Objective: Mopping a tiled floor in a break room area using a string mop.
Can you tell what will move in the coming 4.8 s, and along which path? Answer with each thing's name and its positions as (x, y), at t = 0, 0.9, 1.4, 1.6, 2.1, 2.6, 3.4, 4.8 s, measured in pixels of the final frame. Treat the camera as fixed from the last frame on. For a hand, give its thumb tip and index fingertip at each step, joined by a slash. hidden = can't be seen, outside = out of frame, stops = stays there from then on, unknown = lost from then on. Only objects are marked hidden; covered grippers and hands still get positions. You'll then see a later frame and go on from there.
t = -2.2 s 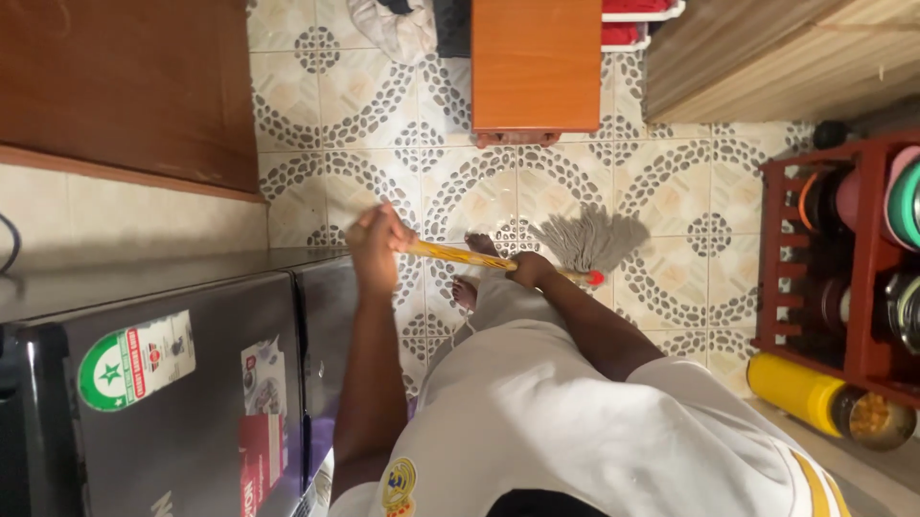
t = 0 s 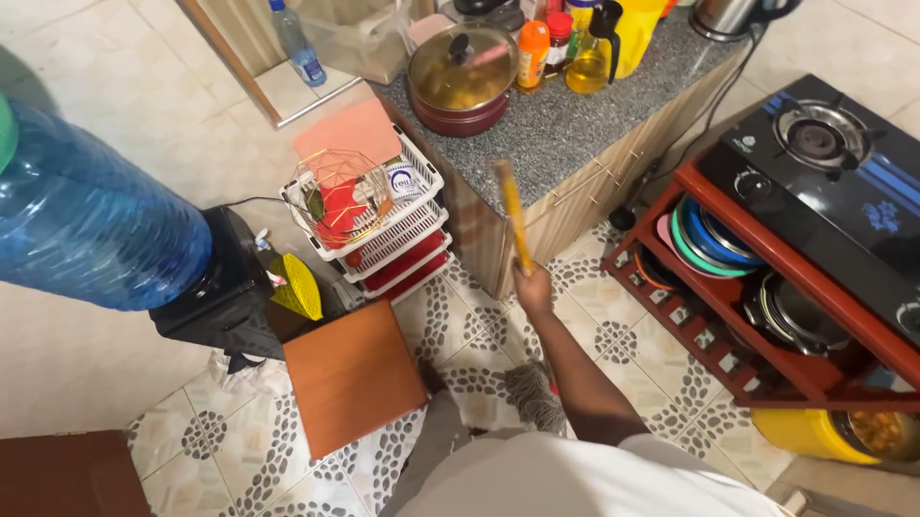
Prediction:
string mop with yellow wooden handle: (526, 270) (473, 326) (387, 439) (335, 459) (192, 426) (164, 381) (255, 383) (354, 349)
right hand: (512, 264)/(518, 263) (470, 345)/(470, 336) (411, 450)/(413, 440) (375, 462)/(376, 453) (235, 417)/(270, 421) (210, 364)/(227, 367) (280, 378)/(282, 374) (379, 347)/(378, 344)

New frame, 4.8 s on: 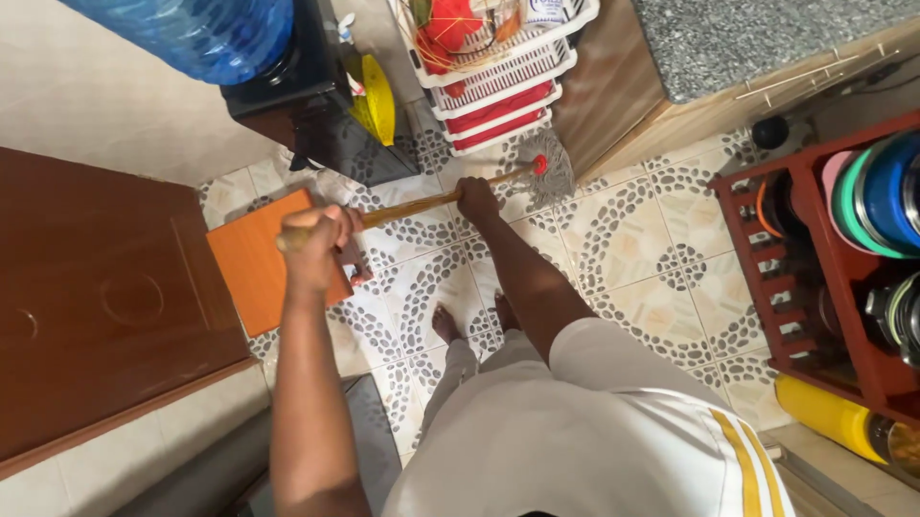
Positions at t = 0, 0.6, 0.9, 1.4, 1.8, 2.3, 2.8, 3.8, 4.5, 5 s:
string mop with yellow wooden handle: (446, 198) (499, 273) (479, 296) (346, 333) (292, 382) (371, 371) (281, 393) (344, 305) (451, 277) (445, 361)
left hand: (342, 206)/(339, 248) (395, 193)/(399, 219) (316, 230)/(307, 271) (234, 426)/(242, 462) (152, 507)/outside (210, 452)/(229, 472) outside (231, 434)/(255, 457) (338, 372)/(352, 392) (242, 434)/(246, 441)
right hand: (459, 197)/(458, 193) (499, 284)/(511, 280) (490, 299)/(499, 295) (365, 302)/(380, 301) (327, 350)/(333, 348) (398, 361)/(406, 353) (315, 373)/(309, 362) (367, 285)/(370, 276) (461, 262)/(463, 249) (456, 345)/(461, 338)

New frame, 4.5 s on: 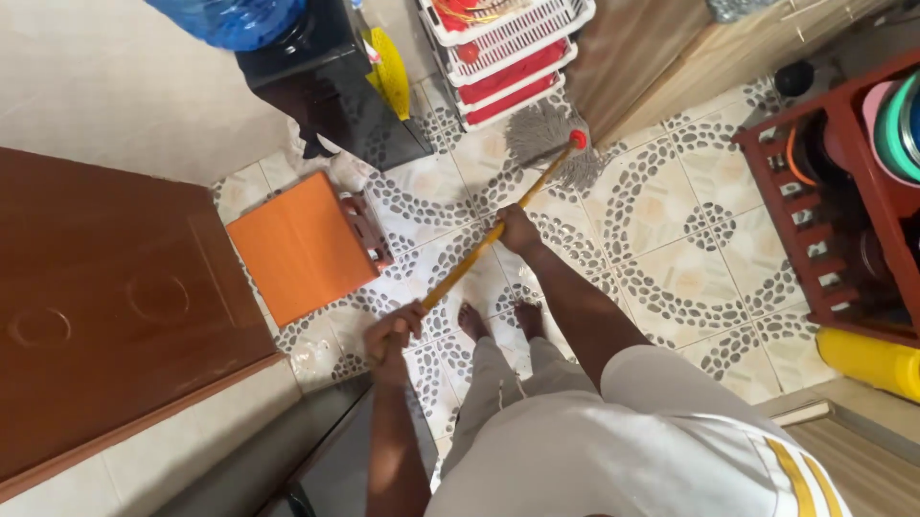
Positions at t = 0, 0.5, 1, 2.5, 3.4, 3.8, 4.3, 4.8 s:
string mop with yellow wooden handle: (489, 238) (496, 315) (426, 382) (401, 323) (528, 286) (519, 355) (431, 396) (442, 435)
left hand: (392, 327)/(406, 350) (310, 383)/(315, 390) outside unknown
right hand: (492, 230)/(493, 217) (498, 307)/(502, 301) (403, 355)/(441, 356) (409, 320)/(406, 310) (522, 276)/(528, 256) (517, 325)/(522, 322) (428, 347)/(426, 338) (436, 396)/(439, 391)

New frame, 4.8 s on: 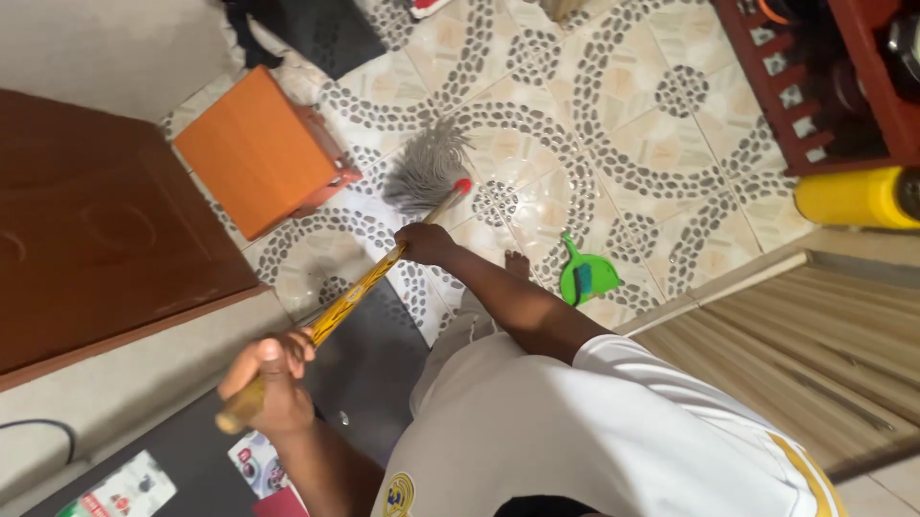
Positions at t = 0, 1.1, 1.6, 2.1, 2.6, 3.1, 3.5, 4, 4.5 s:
string mop with yellow wooden handle: (392, 257) (567, 233) (564, 255) (543, 281) (532, 297) (540, 270) (569, 285) (574, 308) (595, 333)
left hand: (267, 344)/(297, 371) (530, 192)/(505, 220) (557, 182)/(514, 204) (541, 195)/(504, 215) (546, 171)/(517, 192) (495, 10)/(454, 66) (445, 253)/(425, 267) (477, 270)/(462, 290) (542, 312)/(524, 331)
right hand: (398, 255)/(402, 252) (562, 235)/(573, 232) (545, 256)/(554, 256) (527, 283)/(532, 284) (518, 299)/(520, 306) (525, 270)/(533, 261) (582, 281)/(586, 273) (822, 491)/outside (852, 495)/outside

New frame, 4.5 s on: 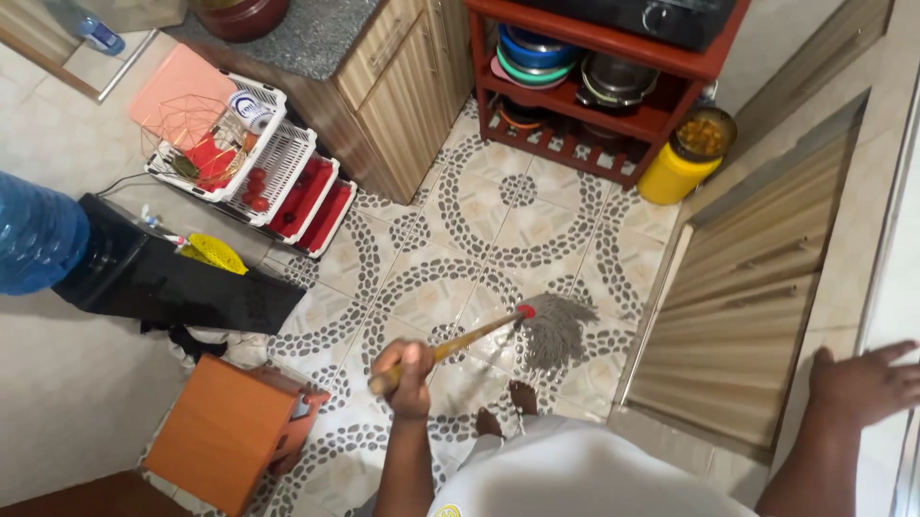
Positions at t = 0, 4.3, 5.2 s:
string mop with yellow wooden handle: (467, 339) (428, 352) (397, 216)
left hand: (417, 346)/(421, 371) (416, 360)/(415, 380) (152, 149)/(173, 165)
right hand: (823, 352)/(918, 348) (774, 327)/(783, 322) (433, 259)/(433, 255)

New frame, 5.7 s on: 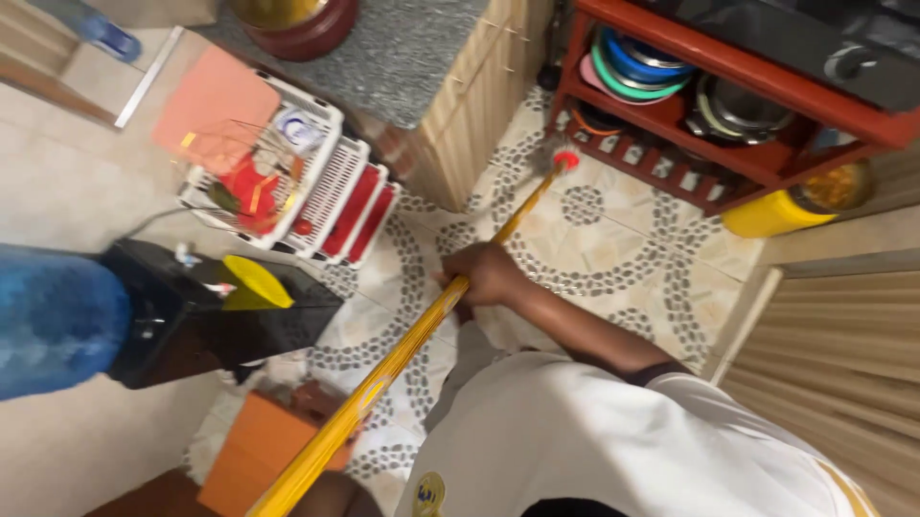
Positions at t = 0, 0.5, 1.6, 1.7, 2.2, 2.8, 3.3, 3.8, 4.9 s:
string mop with yellow wooden handle: (454, 290) (406, 143) outside (526, 5) outside outside (518, 5) (527, 7) (463, 93)
right hand: (436, 282)/(454, 277) (396, 128)/(402, 116) (529, 22)/(529, 17) (529, 43)/(525, 36) (526, 36)/(519, 30) (542, 35)/(533, 37) (513, 61)/(513, 55) (524, 39)/(521, 45) (478, 129)/(474, 123)

